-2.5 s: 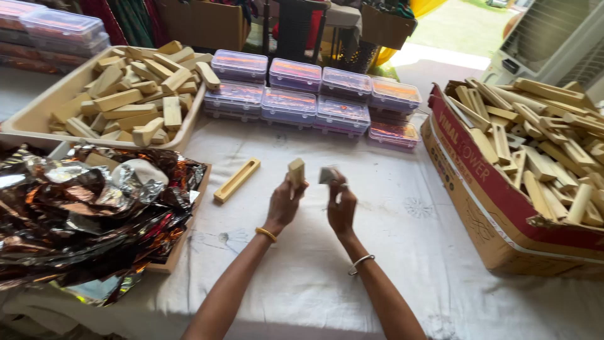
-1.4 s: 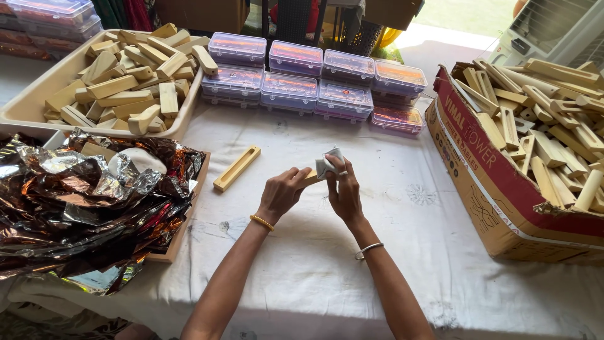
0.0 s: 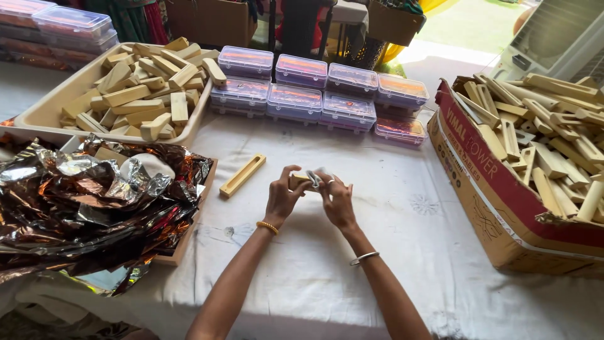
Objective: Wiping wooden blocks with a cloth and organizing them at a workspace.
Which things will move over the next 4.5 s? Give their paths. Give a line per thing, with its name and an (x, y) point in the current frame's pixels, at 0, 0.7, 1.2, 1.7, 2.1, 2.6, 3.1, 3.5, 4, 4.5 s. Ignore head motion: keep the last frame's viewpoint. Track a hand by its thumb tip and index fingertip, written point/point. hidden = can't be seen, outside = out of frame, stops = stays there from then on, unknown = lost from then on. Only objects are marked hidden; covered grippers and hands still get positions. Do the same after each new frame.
slotted wooden block: (302, 180) (314, 180) (318, 185) (318, 184) (319, 183) (324, 184) (322, 186) (323, 183) (342, 178) (332, 189)
small grey cloth: (317, 178) (318, 176) (334, 191) (329, 187) (321, 176) (334, 191) (334, 193) (329, 180) (372, 155) (350, 174)
left hand: (310, 182)/(299, 169) (315, 186)/(312, 167) (305, 178)/(298, 161) (313, 183)/(308, 164) (314, 182)/(310, 162) (321, 185)/(317, 166) (312, 179)/(307, 161) (322, 186)/(318, 164) (330, 200)/(329, 200) (323, 196)/(311, 195)
right hand: (322, 180)/(319, 173) (318, 181)/(317, 168) (334, 196)/(329, 185) (335, 192)/(333, 184) (322, 183)/(324, 171) (342, 193)/(341, 196) (332, 189)/(330, 180) (325, 186)/(328, 181) (368, 170)/(368, 160) (362, 169)/(352, 167)

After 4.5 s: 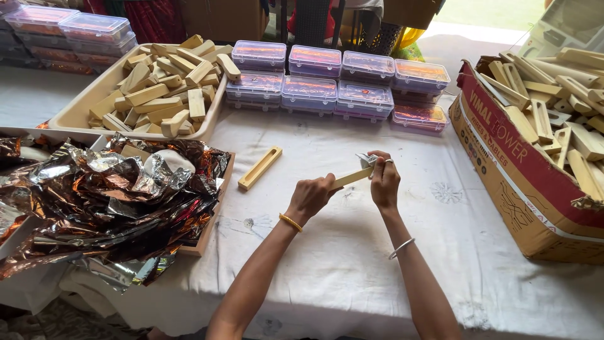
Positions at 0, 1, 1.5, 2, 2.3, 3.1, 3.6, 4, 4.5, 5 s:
slotted wooden block: (350, 178) (341, 181) (332, 185) (335, 186) (334, 187) (335, 190) (333, 188) (345, 189) (336, 187) (336, 186)
small grey cloth: (368, 162) (321, 174) (353, 182) (329, 187) (352, 181) (356, 185) (345, 187) (327, 194) (355, 183) (339, 186)
left hand: (341, 186)/(329, 185) (321, 181)/(319, 168) (324, 180)/(321, 157) (324, 182)/(322, 156) (325, 182)/(326, 157) (328, 185)/(324, 156) (329, 186)/(321, 153) (339, 195)/(323, 154) (321, 182)/(315, 187) (326, 190)/(318, 190)
right hand: (381, 156)/(370, 156) (326, 183)/(325, 165) (357, 186)/(354, 175) (330, 194)/(323, 179) (356, 184)/(350, 174) (354, 193)/(351, 179) (345, 197)/(337, 178) (329, 201)/(323, 191) (359, 194)/(352, 178) (340, 194)/(328, 176)

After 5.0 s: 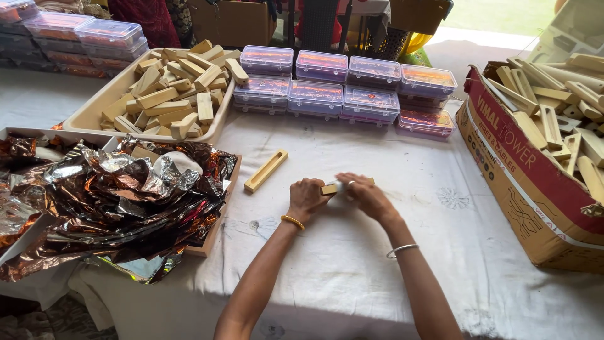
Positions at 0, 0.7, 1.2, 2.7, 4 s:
slotted wooden block: (342, 187) (345, 184) (337, 183) (349, 187) (357, 182)
small grey cloth: (344, 187) (330, 180) (336, 185) (330, 176) (372, 166)
left hand: (332, 191)/(323, 191) (343, 188)/(327, 191) (333, 172)/(328, 188) (337, 180)/(326, 182) (353, 193)/(340, 190)
right hand: (346, 195)/(334, 177) (338, 187)/(333, 171) (343, 181)/(336, 170) (336, 186)/(332, 172) (381, 161)/(372, 158)

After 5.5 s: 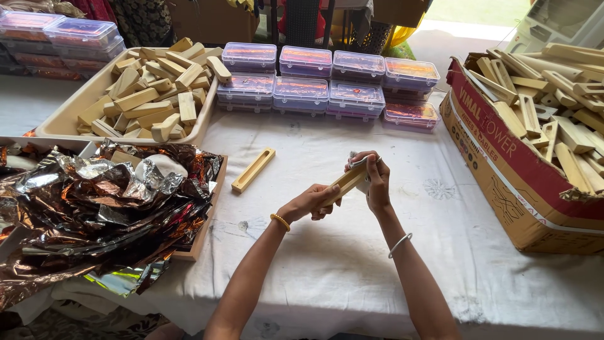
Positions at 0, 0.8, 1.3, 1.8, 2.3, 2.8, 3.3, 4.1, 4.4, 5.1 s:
slotted wooden block: (343, 184) (333, 182) (326, 181) (332, 183) (337, 186) (331, 192) (336, 189) (339, 188) (333, 190) (332, 187)
small grey cloth: (359, 170) (339, 180) (344, 181) (330, 182) (337, 179) (344, 176) (329, 185) (339, 181) (342, 179) (345, 179)
left hand: (337, 187)/(336, 206) (322, 183)/(319, 169) (324, 178)/(301, 150) (317, 179)/(317, 158) (335, 191)/(330, 165) (325, 188)/(335, 168) (322, 188)/(329, 166) (324, 192)/(327, 163) (326, 187)/(326, 162) (321, 180)/(319, 157)
right hand: (372, 156)/(355, 162) (333, 172)/(340, 157) (349, 181)/(344, 174) (325, 182)/(316, 177) (314, 190)/(314, 193) (344, 175)/(340, 171) (321, 190)/(321, 194) (318, 191)/(317, 196) (348, 176)/(347, 170) (348, 176)/(351, 170)

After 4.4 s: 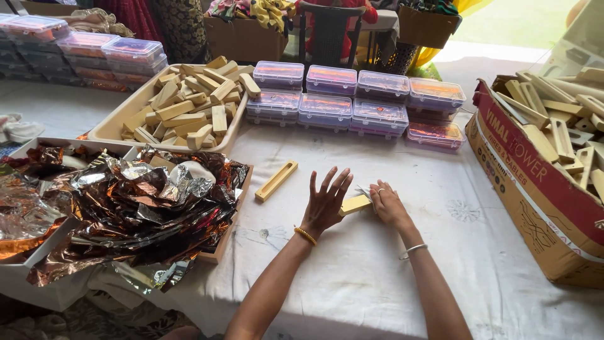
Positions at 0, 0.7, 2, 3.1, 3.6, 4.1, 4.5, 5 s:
slotted wooden block: (357, 203) (356, 200) (348, 197) (364, 196) (361, 197) (363, 197) (343, 190) (349, 196)
small grey cloth: (365, 194) (368, 193) (366, 192) (388, 184) (389, 180) (388, 185) (372, 198) (337, 190)
left hand: (349, 200)/(351, 175) (344, 193)/(344, 170) (334, 191)/(331, 192) (351, 197)/(350, 196) (356, 204)/(358, 210) (352, 199)/(350, 192) (342, 193)/(327, 168) (344, 191)/(338, 176)
right hand: (371, 190)/(370, 185) (372, 190)/(375, 185) (365, 196)/(359, 184) (398, 172)/(387, 173) (393, 175)/(388, 175) (391, 175)/(387, 174) (373, 182)/(371, 192) (349, 195)/(349, 169)

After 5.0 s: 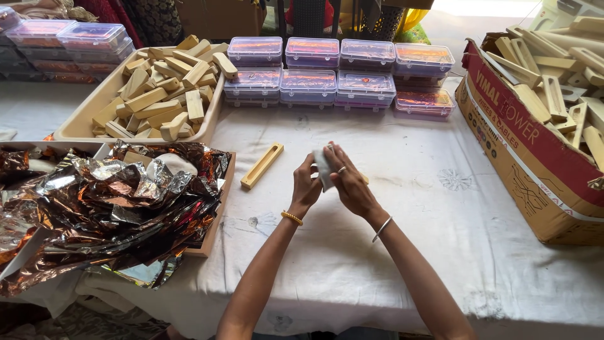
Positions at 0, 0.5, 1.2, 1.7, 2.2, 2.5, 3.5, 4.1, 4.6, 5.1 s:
slotted wooden block: (338, 173) (345, 168) (349, 184) (340, 175) (342, 172) (335, 164) (324, 156) (336, 158) stops
small grey cloth: (323, 168) (357, 178) (348, 172) (362, 199) (345, 182) (345, 182) (339, 183) (344, 187) (341, 160) (339, 187)
left hand: (332, 168)/(325, 154) (340, 171)/(333, 153) (340, 170)/(332, 148) (333, 165)/(329, 149) (337, 166)/(340, 152) (329, 156)/(328, 141) (314, 138)/(312, 128) (339, 147)/(336, 133) (334, 149)/(331, 133) (330, 150)/(332, 136)
right hand: (335, 171)/(333, 145) (360, 180)/(358, 167) (344, 168)/(345, 151) (354, 191)/(353, 183) (343, 176)/(345, 169) (345, 178)/(345, 165) (335, 172)/(337, 171) (338, 171)/(340, 166) (341, 157)/(340, 139) (340, 180)/(338, 175)

